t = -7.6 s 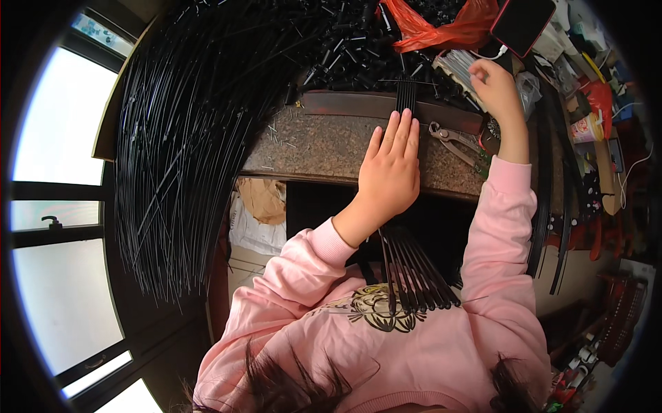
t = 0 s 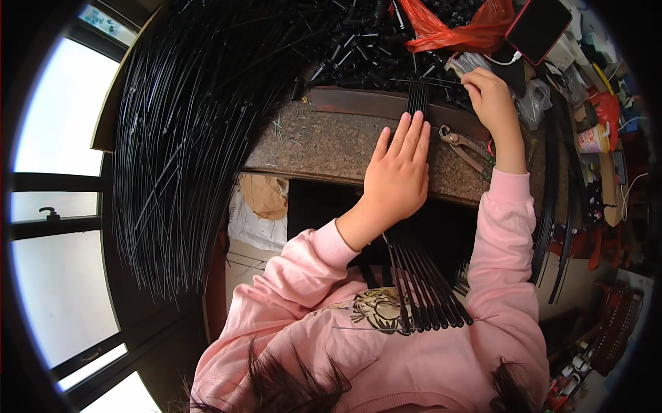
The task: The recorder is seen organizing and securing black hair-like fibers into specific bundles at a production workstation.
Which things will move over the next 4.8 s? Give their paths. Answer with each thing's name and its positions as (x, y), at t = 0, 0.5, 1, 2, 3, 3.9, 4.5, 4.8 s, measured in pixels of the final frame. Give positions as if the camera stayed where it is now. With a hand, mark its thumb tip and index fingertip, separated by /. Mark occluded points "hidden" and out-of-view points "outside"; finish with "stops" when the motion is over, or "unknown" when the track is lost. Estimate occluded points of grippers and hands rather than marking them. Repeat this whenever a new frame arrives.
bundle of long black ribs: hidden hidden hidden (401, 226) (403, 213) (413, 204) (423, 246) (417, 201)
thin metal wire pin: (455, 70) (440, 78) (426, 77) stops
right hand: (476, 91)/(473, 86) (473, 87)/(470, 82) (462, 88)/(458, 81) (454, 222)/(441, 174) (464, 95)/(460, 72) (469, 243)/(449, 188) (543, 254)/(535, 231) (536, 267)/(527, 193)

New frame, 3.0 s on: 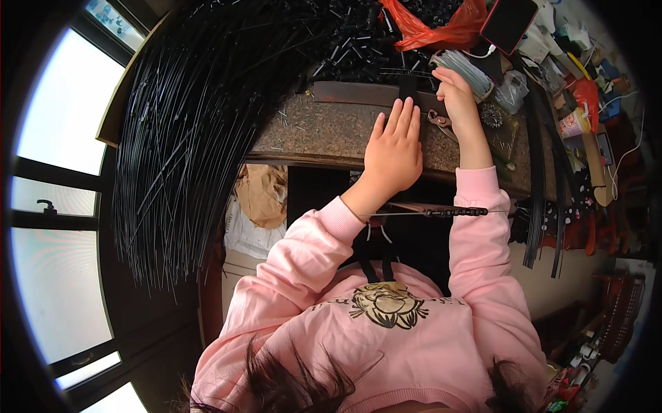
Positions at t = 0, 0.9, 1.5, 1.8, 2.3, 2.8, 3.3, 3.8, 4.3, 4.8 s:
bundle of long black ribs: (398, 204) (408, 189) (422, 201) (411, 185) (409, 177) (428, 167) (465, 161) (475, 71) (483, 133) (478, 122)
thin metal wire pin: (410, 71) (410, 71) (410, 71) (410, 71) (410, 71) (410, 71) (421, 121) (430, 179) (433, 237) (409, 255)
right hand: (448, 93)/(444, 74) (463, 206)/(439, 163) (531, 196)/(520, 178) (527, 213)/(507, 152) (402, 197)/(394, 195) (421, 183)/(414, 192) (497, 167)/(479, 172) unknown

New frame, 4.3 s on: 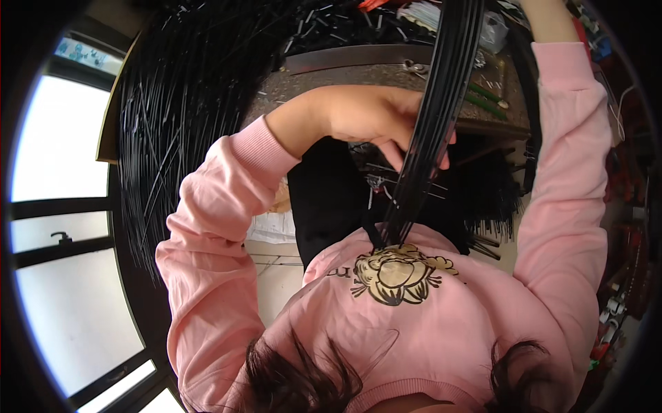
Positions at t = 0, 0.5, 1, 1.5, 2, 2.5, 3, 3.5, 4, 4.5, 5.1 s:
bundle of long black ribs: (447, 83) (444, 74) (516, 104) (545, 134) (531, 119) (535, 123) (535, 123) (542, 134) stops
thin metal wire pin: (414, 193) (402, 217) hidden hidden hidden hidden hidden hidden hidden hidden hidden
left hand: (429, 164)/(456, 149) (433, 190)/(427, 195) (524, 162)/(526, 168) (558, 199)/(553, 202) (550, 184)/(546, 190) (538, 191)/(535, 199) (543, 247)/(536, 255) (531, 283)/(525, 285) (530, 284)/(525, 286) (529, 287)/(524, 289) (528, 289)/(523, 292)

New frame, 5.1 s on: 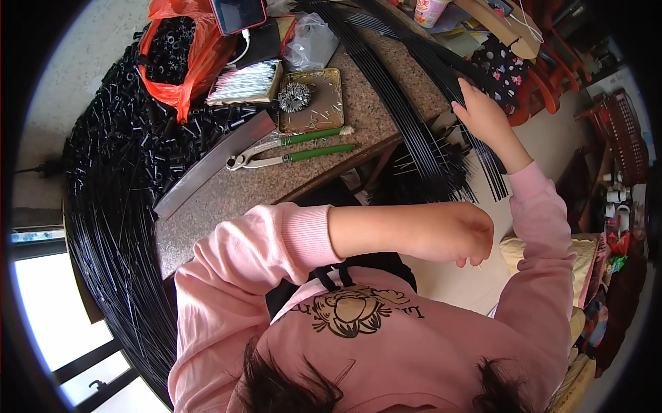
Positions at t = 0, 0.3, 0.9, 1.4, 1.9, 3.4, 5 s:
bundle of long black ribs: (448, 82) (448, 81) (443, 79) (444, 80) (446, 76) (446, 76) (472, 75)
thin metal wire pin: hidden hidden hidden hidden hidden (419, 163) (448, 157)
left hand: (487, 269)/(486, 269) (487, 268)/(484, 271) (486, 270)/(485, 273) (485, 272)/(482, 274) (485, 273)/(482, 276) (400, 177)/(408, 182) (453, 141)/(463, 143)

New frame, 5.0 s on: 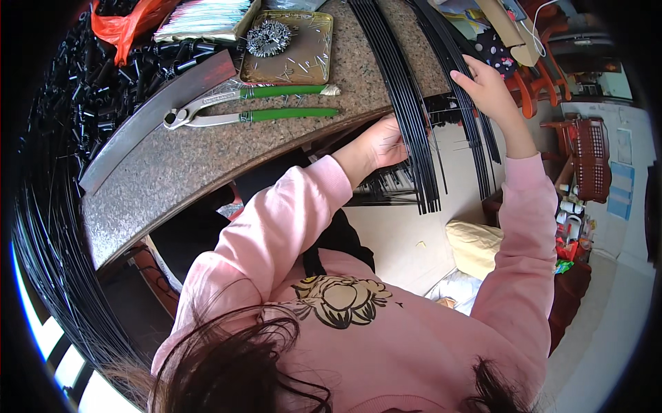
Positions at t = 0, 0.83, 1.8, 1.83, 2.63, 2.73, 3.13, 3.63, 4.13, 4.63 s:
bundle of long black ribs: (455, 62) (462, 67) (464, 64) (463, 64) (445, 66) (450, 65) (484, 54) (516, 43) (520, 87) (292, 65)
thin metal wire pin: (416, 132) hidden hidden hidden (344, 172) (344, 168) (351, 174) (346, 191) (311, 205) (75, 100)
left hand: (425, 118)/(433, 122) (430, 127)/(437, 131) (419, 130)/(420, 138) (415, 133)/(411, 140) (325, 186)/(321, 193) (326, 186)/(322, 192) (330, 190)/(327, 194) (324, 202)/(325, 206) (275, 221)/(276, 224) (86, 115)/(87, 118)
right hand: (462, 78)/(464, 64) (464, 85)/(480, 69) (470, 85)/(483, 68) (470, 84)/(483, 67) (466, 110)/(469, 96) (470, 110)/(473, 93) (510, 98)/(505, 85) (557, 104)/(549, 97) (523, 186)/(508, 164) (379, 184)/(338, 161)

